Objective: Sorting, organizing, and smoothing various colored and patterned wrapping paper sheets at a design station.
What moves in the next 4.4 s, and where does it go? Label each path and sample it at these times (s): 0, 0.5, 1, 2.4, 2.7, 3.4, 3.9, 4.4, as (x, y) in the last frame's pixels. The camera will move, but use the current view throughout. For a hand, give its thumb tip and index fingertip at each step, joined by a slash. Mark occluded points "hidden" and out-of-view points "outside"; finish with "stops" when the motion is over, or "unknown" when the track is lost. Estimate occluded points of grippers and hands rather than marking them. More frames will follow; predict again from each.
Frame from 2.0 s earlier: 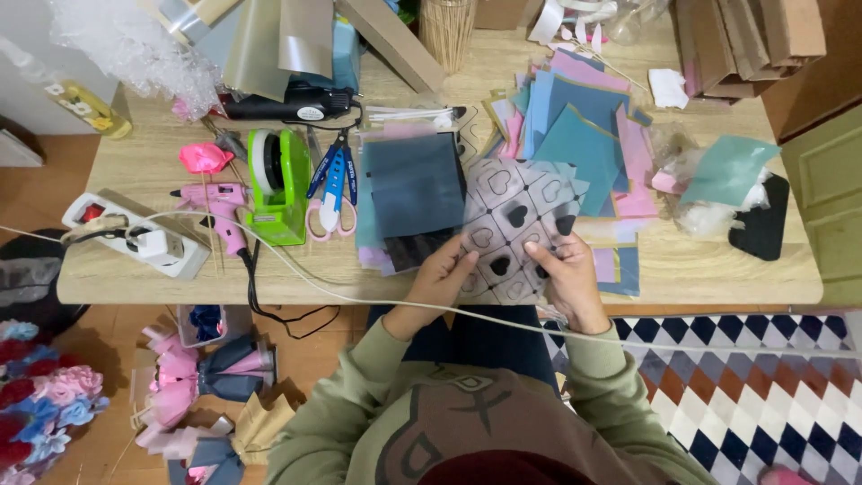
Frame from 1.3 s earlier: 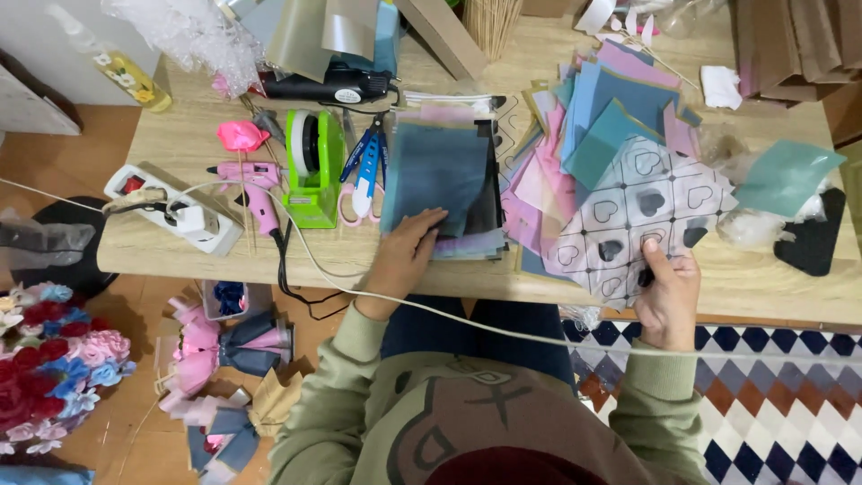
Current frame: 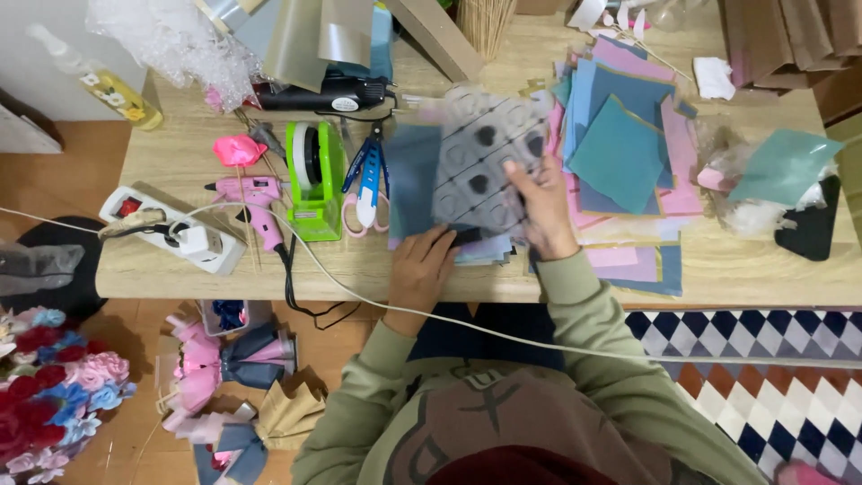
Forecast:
translucent heart-patterned sheet: (488, 162) (452, 181) (457, 163) (457, 163) (457, 163) (457, 163) (457, 163) hidden
small pale pink gold-edged sheet: (680, 155) (680, 155) (688, 137) (466, 198) (466, 198) (466, 198) (402, 187) (454, 189)
teal gold-edged sheet: (618, 154) (618, 154) (618, 154) (691, 147) (679, 145) (648, 159) (468, 183) (446, 150)
large slate-blue gold-edged sheet: (636, 97) (636, 97) (636, 97) (636, 97) (636, 97) (677, 120) (716, 127) (716, 127)
left hand: (458, 247)/(456, 233) (460, 275)/(447, 271) (479, 259)/(466, 235) (478, 255)/(464, 222) (480, 257)/(463, 226) (458, 247)/(460, 231) (395, 228)/(396, 219) (454, 245)/(469, 217)
right hand: (509, 158)/(524, 139) (468, 185)/(498, 135) (650, 152)/(704, 121) (627, 177)/(656, 143) (679, 181)/(676, 177) (615, 188)/(626, 205) (448, 226)/(457, 220) (474, 266)/(471, 240)

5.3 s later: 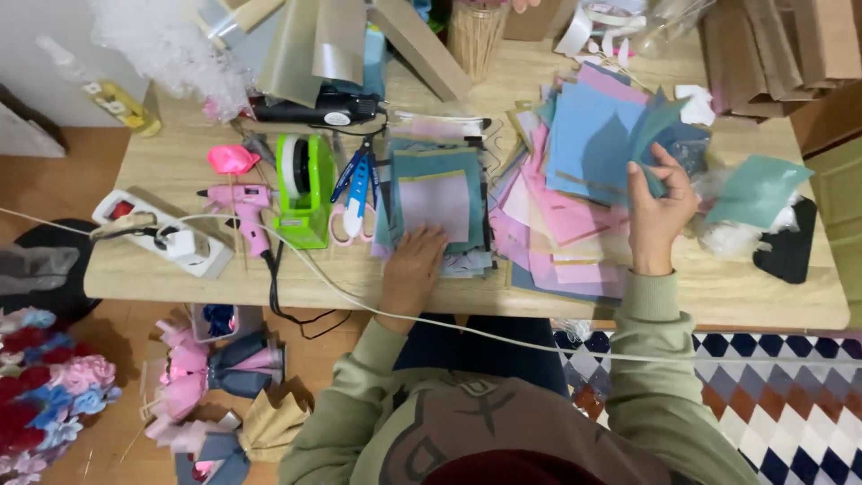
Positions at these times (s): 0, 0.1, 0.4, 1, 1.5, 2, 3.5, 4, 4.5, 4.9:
small pale pink gold-edged sheet: (434, 205) (432, 203) (414, 207) (430, 202) (449, 197) (450, 196) (425, 214) (432, 196) (434, 201) (435, 211)
teal gold-edged sheet: (656, 139) (640, 155) (454, 186) (410, 187) (428, 184) (428, 184) (390, 193) (386, 190) (397, 192) (397, 192)
large slate-blue gold-edged sheet: (684, 145) (684, 145) (684, 145) (684, 145) (684, 145) (674, 125) (560, 189) (560, 189) (562, 185) (567, 196)
small slate-blue sheet: hidden hidden hidden hidden hidden hidden (383, 173) (449, 206) (480, 195) (480, 195)
left hand: (448, 247)/(449, 235) (442, 244)/(443, 235) (405, 234)/(407, 231) (424, 250)/(424, 249) (435, 242)/(438, 239) (459, 247)/(448, 236) (425, 243)/(424, 242) (427, 237)/(424, 241) (459, 261)/(444, 230) (460, 274)/(442, 232)
right hand: (629, 167)/(640, 175) (618, 164)/(630, 174) (439, 206)/(446, 210) (412, 256)/(416, 219) (514, 224)/(520, 189) (641, 177)/(638, 150) (456, 211)/(444, 198) (427, 268)/(430, 246) (569, 211)/(619, 185) (596, 216)/(619, 191)

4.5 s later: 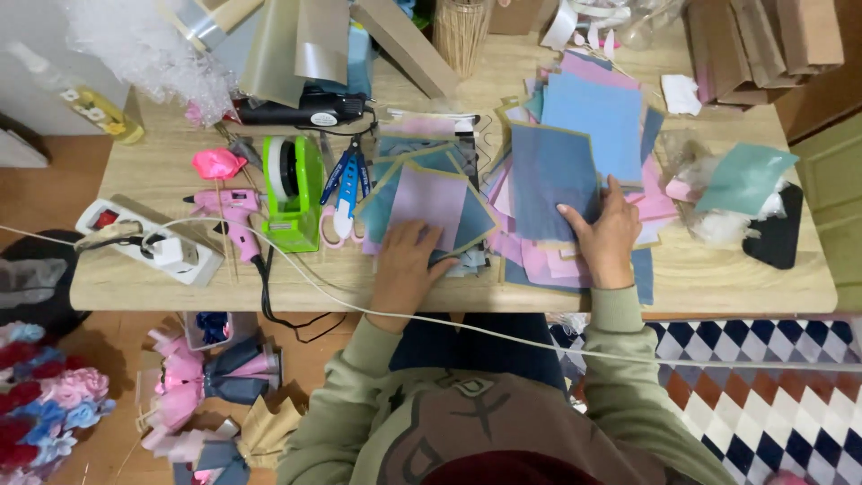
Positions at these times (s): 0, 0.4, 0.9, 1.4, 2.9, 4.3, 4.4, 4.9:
small pale pink gold-edged sheet: (428, 202) (430, 212) (414, 197) (402, 192) hidden (417, 206) stops
teal gold-edged sheet: (385, 202) (385, 202) (390, 178) (381, 178) hidden (388, 180) stops
large slate-blue gold-edged sheet: (555, 182) (561, 193) (588, 194) (585, 198) (445, 171) hidden hidden hidden
light blue gold-edged sheet: (598, 121) (598, 121) (598, 121) (598, 121) (598, 121) (599, 132) (595, 142) (608, 140)
bunch of dark blue and black sheets: hidden hidden (462, 167) (441, 197) (358, 179) hidden hidden hidden
left hand: (455, 261)/(439, 230) (456, 274)/(438, 233) (417, 240)/(421, 211) (409, 225)/(410, 208) (347, 228)/(364, 234) (449, 254)/(432, 219) (461, 256)/(434, 219) (467, 262)/(439, 224)
right hand: (563, 208)/(612, 180) (589, 212)/(612, 186) (611, 228)/(620, 221) (608, 234)/(616, 228) (476, 201)/(480, 177) (570, 185)/(574, 162) (578, 181)/(575, 165) (574, 171)/(573, 167)

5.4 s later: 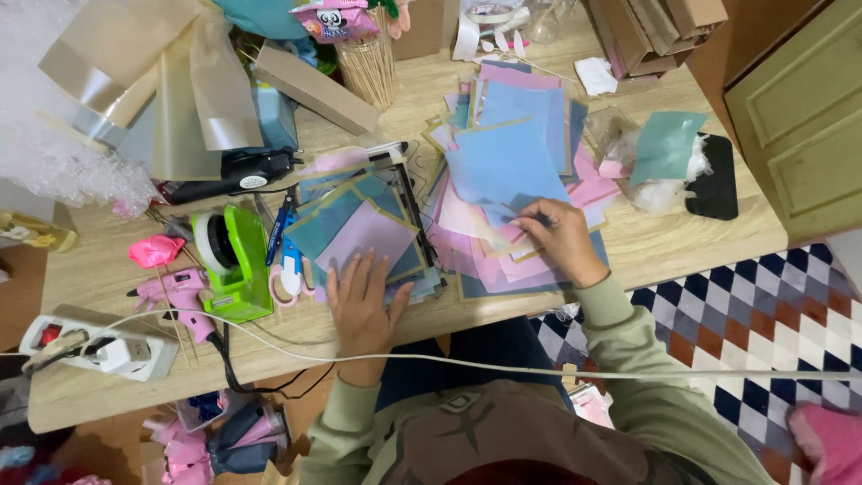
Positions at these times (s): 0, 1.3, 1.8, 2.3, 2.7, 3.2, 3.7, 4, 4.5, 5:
small pale pink gold-edged sheet: (368, 241) (368, 241) (368, 241) (351, 238) hidden hidden hidden (339, 233) (350, 233) (352, 238)
teal gold-edged sheet: (323, 229) (323, 229) (323, 229) (315, 221) (300, 217) (300, 214) (301, 210) (309, 220) (317, 219) (316, 221)
light blue gold-edged sheet: (506, 172) (474, 221) (466, 241) (495, 249) (499, 235) (461, 197) (434, 207) (455, 233) (488, 265) (502, 259)
bunch of dark blue and black sheets: hidden hidden hidden (399, 214) (336, 207) (300, 211) (346, 207) (380, 221) (400, 216) (407, 224)
left hand: (416, 284)/(387, 259) (454, 274)/(462, 251) (471, 282)/(441, 250) (379, 284)/(370, 249) (321, 268)/(338, 262) (298, 282)/(307, 273) (327, 254)/(342, 263) (361, 253)/(344, 229) (390, 272)/(366, 235) (405, 281)/(366, 234)
right hand: (512, 221)/(518, 218) (528, 215)/(523, 209) (517, 236)/(535, 201) (539, 240)/(559, 191) (552, 227)/(548, 193) (510, 191)/(520, 141) (500, 199)/(501, 159) (514, 219)/(513, 184) (521, 248)/(526, 211) (537, 248)/(535, 219)

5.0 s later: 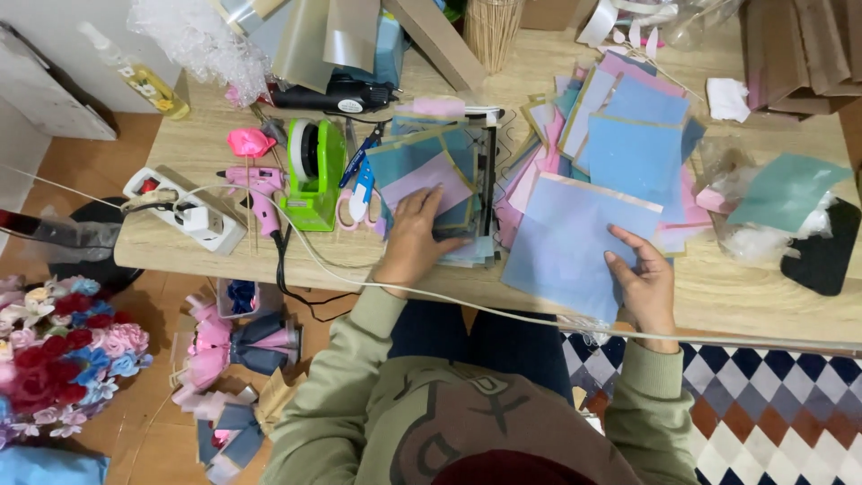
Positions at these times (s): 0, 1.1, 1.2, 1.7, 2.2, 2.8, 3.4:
small pale pink gold-edged sheet: (427, 187) hidden hidden hidden (428, 187) (396, 194) hidden
light blue gold-edged sheet: (579, 245) (465, 159) (440, 147) (425, 187) (467, 194) (467, 194) hidden
light blue gold-edged sheet: (636, 164) (636, 164) (636, 164) (636, 164) (636, 164) (643, 159) (443, 184)
bunch of dark blue and black sheets: (485, 189) (413, 154) (429, 168) (366, 141) (475, 192) (431, 166) (382, 149)
left hand: (465, 243)/(443, 187) (396, 208)/(403, 212) (414, 199)/(415, 213) (367, 214)/(381, 211) (424, 227)/(438, 199) (415, 223)/(411, 226) (379, 214)/(387, 206)
right hand: (607, 254)/(616, 224) (525, 175)/(540, 138) (488, 171)/(499, 132) (477, 187)/(479, 156) (498, 183)/(511, 138) (673, 195)/(664, 199) (422, 229)/(425, 222)

